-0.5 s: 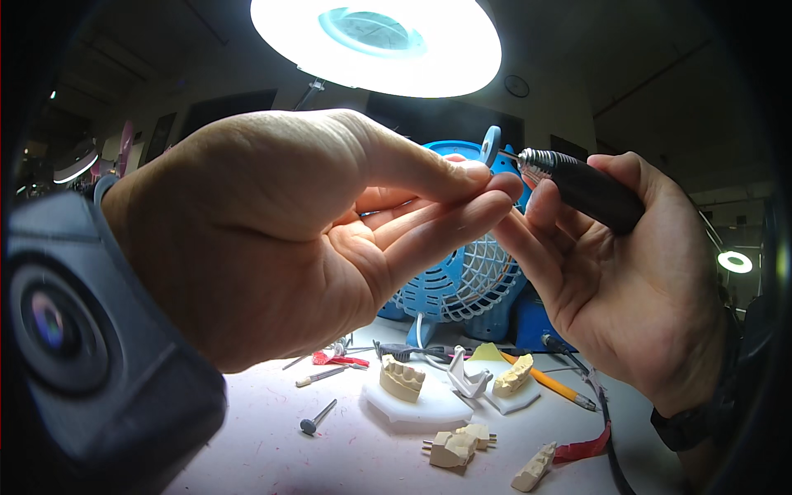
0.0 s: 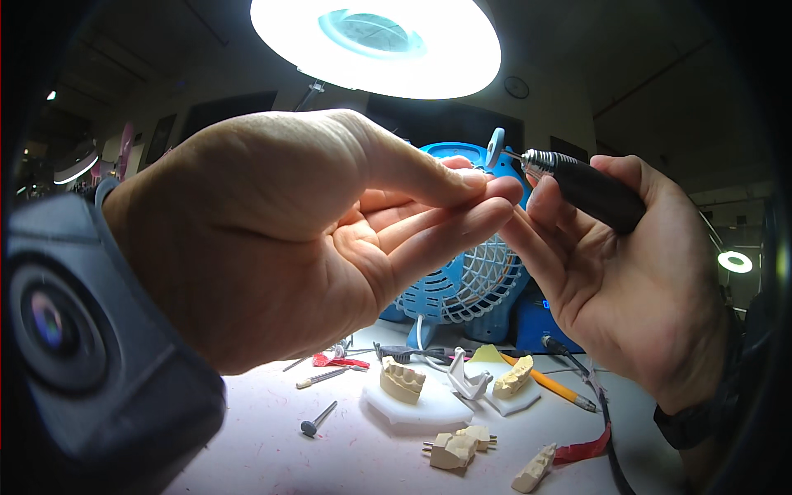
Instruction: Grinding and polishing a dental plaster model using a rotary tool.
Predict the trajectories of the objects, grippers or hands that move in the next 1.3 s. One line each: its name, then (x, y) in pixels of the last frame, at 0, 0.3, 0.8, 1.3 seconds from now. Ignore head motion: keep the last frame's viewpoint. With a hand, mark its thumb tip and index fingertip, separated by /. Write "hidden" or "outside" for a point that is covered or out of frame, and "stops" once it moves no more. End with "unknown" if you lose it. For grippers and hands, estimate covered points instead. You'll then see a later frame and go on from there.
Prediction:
left hand: (488, 162)/(485, 177) (422, 168)/(431, 176) (430, 168)/(435, 175) (427, 174)/(428, 176)

